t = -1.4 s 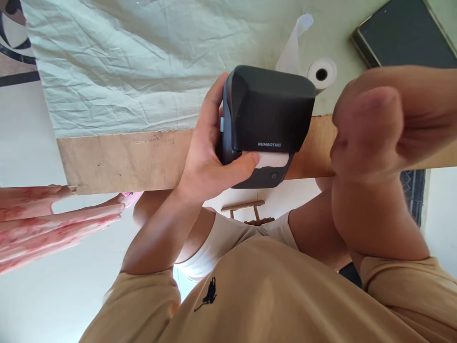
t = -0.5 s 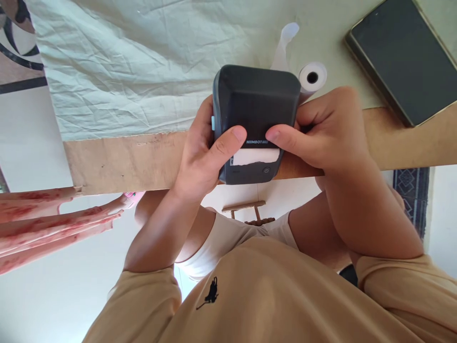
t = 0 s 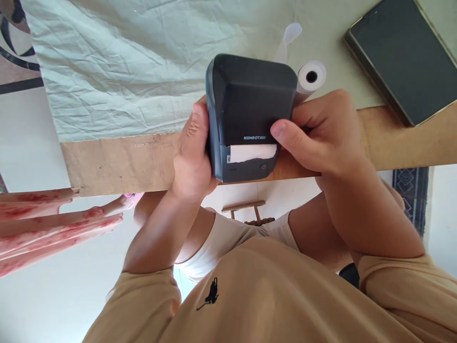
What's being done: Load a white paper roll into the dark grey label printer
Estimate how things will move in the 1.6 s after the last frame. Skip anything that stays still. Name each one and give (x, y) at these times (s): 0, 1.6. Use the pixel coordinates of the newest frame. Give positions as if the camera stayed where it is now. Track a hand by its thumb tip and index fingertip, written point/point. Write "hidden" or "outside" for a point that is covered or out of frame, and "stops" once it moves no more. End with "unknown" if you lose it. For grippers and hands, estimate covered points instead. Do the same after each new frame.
left hand: (186, 91)/(235, 107) (235, 105)/(243, 113)

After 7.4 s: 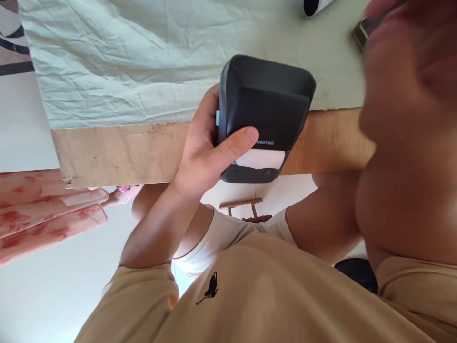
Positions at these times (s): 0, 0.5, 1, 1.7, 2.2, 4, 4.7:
white paper roll with wide black core: (316, 6) (329, 66) (336, 102) (322, 114) (357, 103) hidden hidden
left hand: (260, 124)/(247, 98) (261, 128)/(253, 105) (249, 124)/(254, 103) (267, 124)/(254, 89) (262, 132)/(249, 97) (213, 79)/(255, 107) (211, 94)/(243, 112)

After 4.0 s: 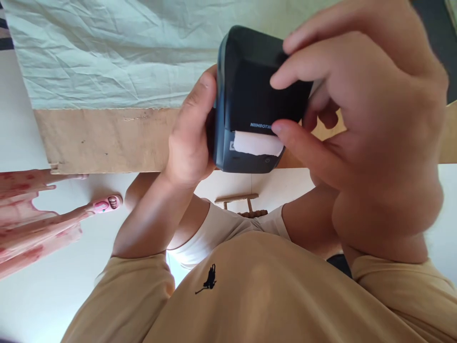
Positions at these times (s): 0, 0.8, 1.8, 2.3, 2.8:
dark grey label printer: (261, 98) (259, 89) (258, 99) stops
left hand: (207, 50)/(252, 86) (206, 73)/(239, 90) (235, 101)/(255, 79) (249, 92)/(258, 82) (245, 98)/(252, 77)

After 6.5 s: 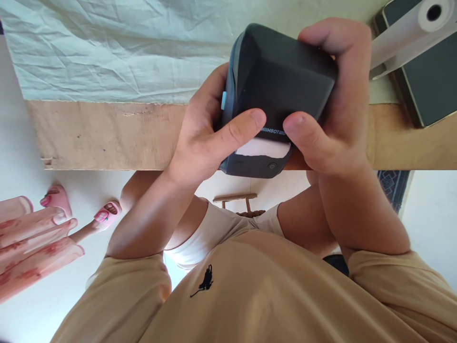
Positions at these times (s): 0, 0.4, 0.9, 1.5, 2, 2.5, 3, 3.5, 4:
dark grey label printer: (275, 100) (273, 99) (274, 102) (274, 108) (274, 116) (271, 122) (273, 114) (283, 101) (272, 79)
left hand: (259, 115)/(265, 83) (261, 113)/(262, 85) (255, 112)/(266, 85) (259, 108)/(261, 91) (282, 67)/(299, 86) (267, 80)/(278, 102) (267, 77)/(281, 85) unknown
right hand: (284, 113)/(287, 56) (278, 120)/(282, 57) (285, 118)/(279, 60) (294, 111)/(289, 41) (311, 98)/(296, 52) (306, 97)/(285, 56) (301, 90)/(282, 52) (300, 94)/(297, 37) (279, 74)/(275, 52)

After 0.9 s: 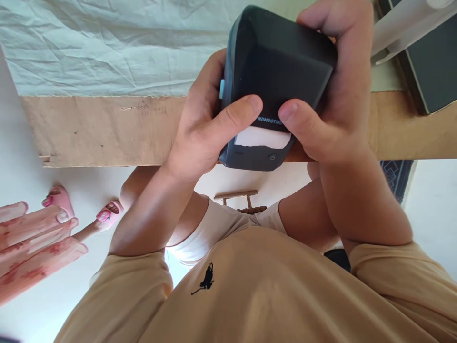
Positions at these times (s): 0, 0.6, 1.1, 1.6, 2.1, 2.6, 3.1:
dark grey label printer: (273, 88) (274, 94) (274, 103) (271, 111) (273, 102) (283, 85) (272, 63)
left hand: (254, 99)/(265, 70) (259, 95)/(260, 77) (282, 45)/(300, 67) (267, 64)/(279, 85) (266, 62)/(281, 68) unknown
right hand: (286, 103)/(278, 43) (295, 97)/(289, 20) (312, 82)/(296, 35) (307, 80)/(284, 41) (302, 74)/(281, 36) (301, 76)/(297, 18) (279, 55)/(275, 35)

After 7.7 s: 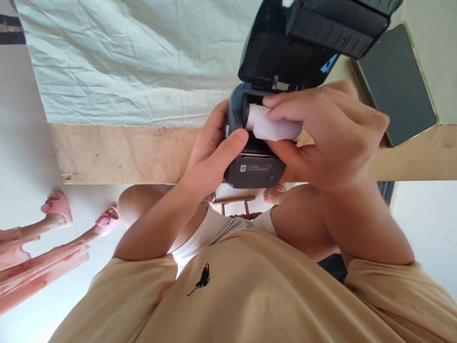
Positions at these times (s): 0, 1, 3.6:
white paper roll with narrow core: (275, 123) (262, 130) hidden
left hand: (253, 130)/(252, 105) (253, 153)/(246, 96) (260, 144)/(252, 104)
right hand: (272, 124)/(273, 115) (269, 155)/(271, 157) unknown

